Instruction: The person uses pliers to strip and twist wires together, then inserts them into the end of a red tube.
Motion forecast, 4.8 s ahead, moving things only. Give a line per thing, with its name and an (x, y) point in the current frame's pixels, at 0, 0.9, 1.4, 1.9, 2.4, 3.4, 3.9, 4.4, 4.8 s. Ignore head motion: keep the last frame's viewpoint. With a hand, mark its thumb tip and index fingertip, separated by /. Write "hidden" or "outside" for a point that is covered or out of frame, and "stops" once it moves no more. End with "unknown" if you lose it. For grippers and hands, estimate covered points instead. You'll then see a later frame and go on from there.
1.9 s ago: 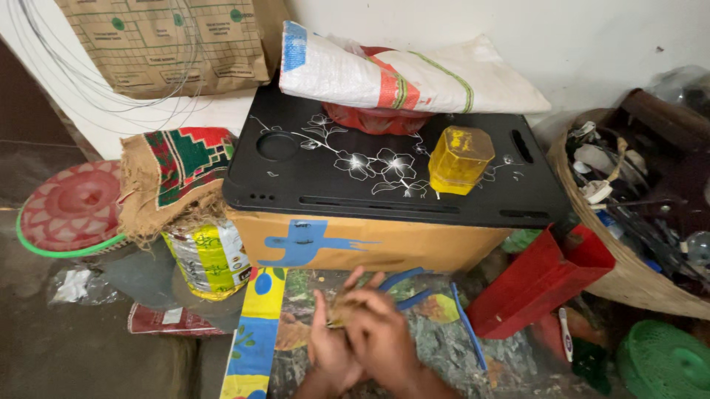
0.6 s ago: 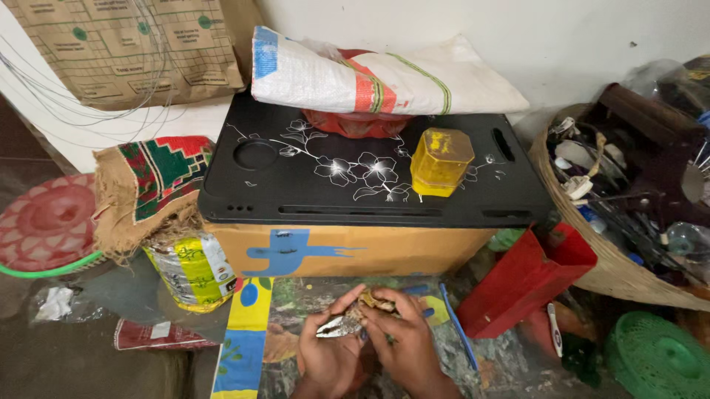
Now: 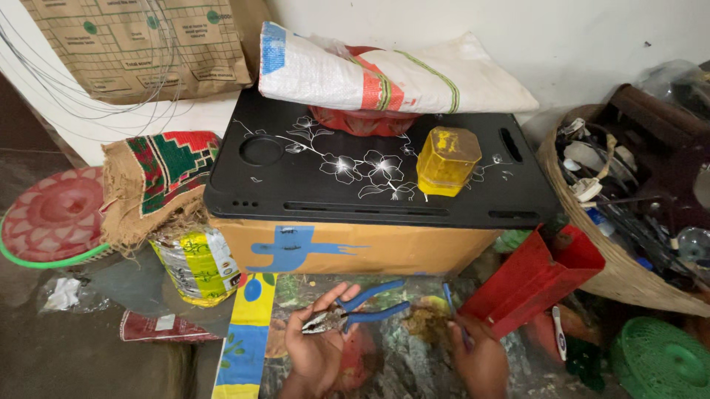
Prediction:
blue-handled pliers: (348, 314) (345, 309) (338, 312) (335, 307) (333, 304) (346, 307) (354, 306) (341, 315) (347, 321)
blue toothbrush: (456, 315) (439, 312) (409, 307) (423, 299) (439, 310) (388, 298) (376, 308) (367, 312) (397, 286)
left hand: (306, 306)/(344, 284) (296, 304)/(336, 281) (289, 309)/(329, 281) (283, 308)/(324, 280) (282, 303)/(323, 275) (268, 287)/(346, 272) (306, 292)/(356, 268) (295, 282)/(361, 269) (311, 291)/(374, 286)
right hand: (455, 327)/(459, 318) (441, 339)/(433, 335) (420, 332)/(413, 328) (430, 322)/(418, 321) (449, 334)/(439, 335) (383, 329)/(393, 309) (369, 335)/(371, 327) (388, 318)/(392, 318) (406, 297)/(413, 307)

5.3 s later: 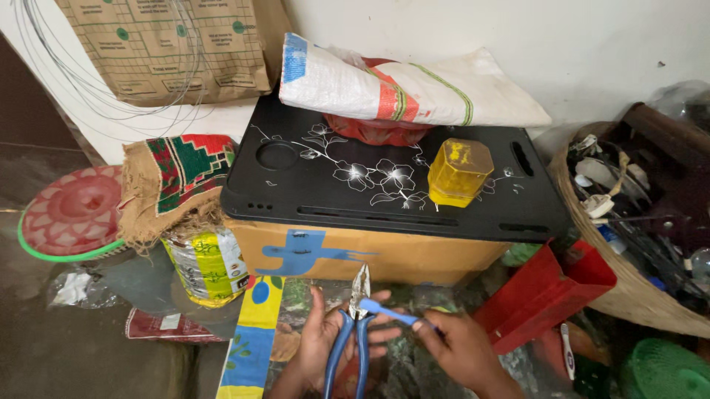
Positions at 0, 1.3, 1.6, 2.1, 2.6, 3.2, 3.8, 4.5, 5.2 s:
blue-handled pliers: (355, 325) (359, 327) (358, 323) (360, 321) (361, 318) (382, 323) (379, 311) (379, 311) (373, 311)
blue toothbrush: (402, 317) (420, 316) (399, 330) (412, 308) (413, 299) (394, 297) (418, 286) (414, 304) (429, 297)
left hand: (309, 288)/(384, 294) (325, 290)/(386, 296) (374, 329)/(380, 308) (368, 335)/(370, 292) (368, 339)/(372, 296) (396, 356)/(383, 290) (370, 318)/(383, 299) (329, 295)/(385, 298) (325, 294)/(379, 298)
right hand: (416, 325)/(428, 334) (430, 327)/(437, 340) (417, 334)/(429, 343) (420, 323)/(430, 337) (422, 314)/(429, 329) (385, 321)/(383, 324) (427, 309)/(421, 317) (436, 312)/(437, 324) (449, 307)/(451, 329)

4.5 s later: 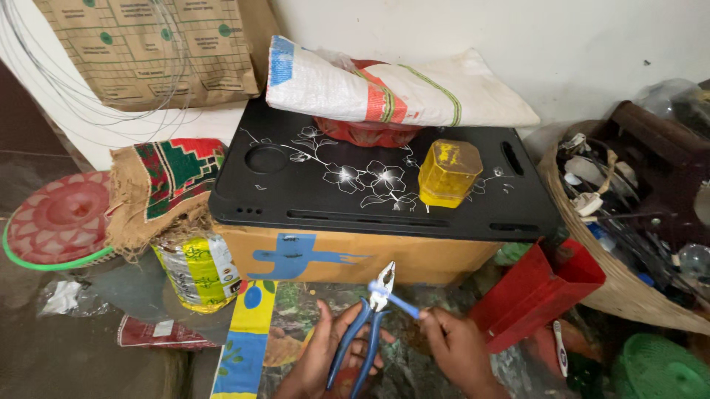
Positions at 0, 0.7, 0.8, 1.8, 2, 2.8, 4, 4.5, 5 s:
blue-handled pliers: (371, 315) (365, 315) (364, 313) (360, 308) (357, 305) (357, 310) (366, 320) (370, 319) (374, 317)
blue toothbrush: (406, 307) (422, 299) (423, 298) (372, 361) (381, 343) (400, 338) (400, 309) (405, 311) (381, 327)
left hand: (319, 301)/(377, 301) (316, 300)/(371, 301) (316, 300)/(370, 302) (293, 299)/(363, 291) (289, 301)/(356, 290) (290, 303)/(362, 294) (313, 307)/(372, 304) (367, 341)/(372, 305) (373, 328)/(379, 310)
right hand: (428, 314)/(430, 326) (442, 309)/(444, 330) (442, 308)/(443, 331) (398, 366)/(408, 376) (402, 351)/(411, 368) (424, 350)/(435, 368) (422, 318)/(427, 337) (428, 319)/(431, 332) (380, 354)/(396, 344)

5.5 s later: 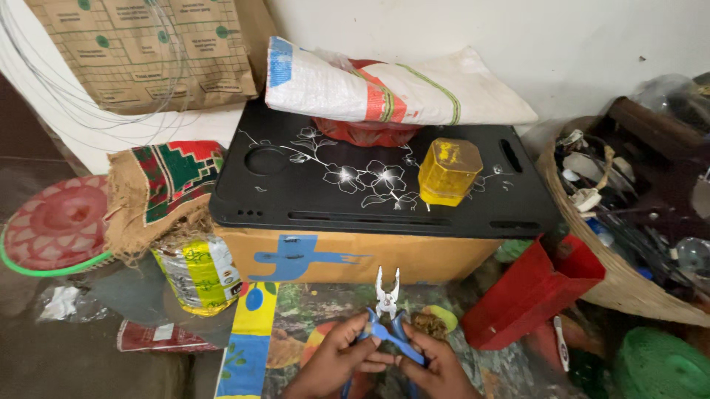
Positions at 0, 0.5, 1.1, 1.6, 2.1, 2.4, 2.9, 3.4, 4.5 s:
blue-handled pliers: (385, 319) (372, 307) (365, 306) (361, 303) (362, 303) (358, 305) (358, 307) (359, 307) (364, 306)
blue toothbrush: (401, 345) (413, 307) (392, 328) (389, 316) (398, 324) (384, 329) (391, 325) (409, 314) (431, 303)
left hand: (374, 339)/(384, 321) (366, 330)/(370, 307) (370, 327)/(371, 304) (365, 324)/(363, 302) (365, 325)/(364, 302) (361, 324)/(357, 302) (359, 326)/(358, 304) (359, 327)/(356, 301) (365, 325)/(362, 303)
right hand: (402, 362)/(399, 326) (425, 335)/(422, 312) (404, 355)/(384, 354) (402, 354)/(387, 353) (414, 358)/(395, 369) (405, 354)/(384, 365) (408, 357)/(385, 361) (433, 335)/(427, 316) (450, 324)/(450, 308)

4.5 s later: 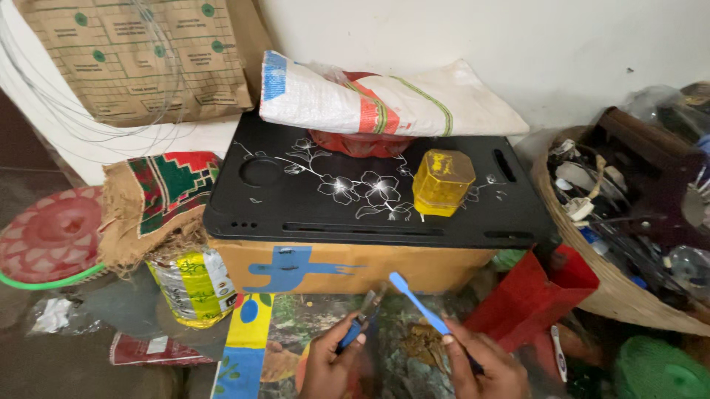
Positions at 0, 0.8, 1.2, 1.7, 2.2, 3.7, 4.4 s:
blue-handled pliers: (362, 318) (347, 310) (352, 313) (364, 326) (340, 306) (353, 317) (354, 323)
blue toothbrush: (428, 315) (426, 319) (422, 318) (391, 320) (405, 322) (397, 331) (426, 321)
left hand: (362, 338)/(360, 314) (351, 331)/(347, 306) (355, 336)/(349, 310) (366, 339)/(364, 317) (344, 326)/(338, 301) (353, 342)/(348, 315) (352, 345)/(353, 322)
right hand: (447, 337)/(447, 320) (443, 338)/(444, 320) (445, 336)/(443, 325) (418, 340)/(395, 350) (434, 350)/(419, 343) (418, 354)/(413, 349) (429, 353)/(419, 354)

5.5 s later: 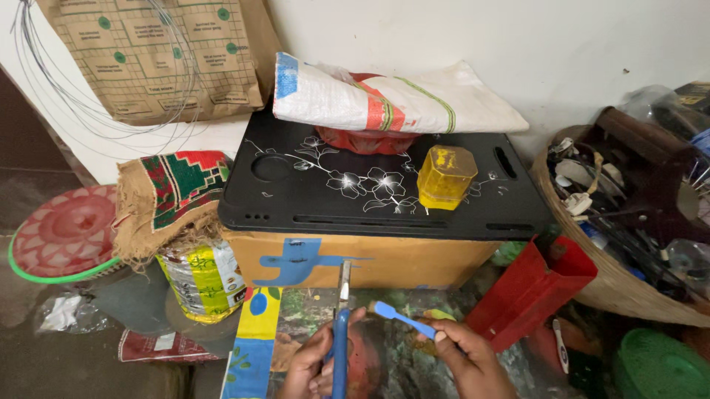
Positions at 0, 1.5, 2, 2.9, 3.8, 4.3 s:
blue-handled pliers: (342, 317) (349, 312) (372, 304) (374, 301) (370, 285) (366, 279)
blue toothbrush: (415, 324) (434, 309) (416, 326) (405, 316) (409, 317) (408, 311)
left hand: (324, 333)/(355, 314) (333, 333)/(357, 308) (368, 322)/(370, 292) (371, 320)/(373, 293) (370, 310)/(368, 281) (368, 310)/(367, 280)
right hand: (438, 330)/(423, 328) (453, 320)/(447, 315) (433, 345)/(434, 336) (425, 338)/(419, 331) (429, 330)/(429, 319) (432, 327)/(430, 318)

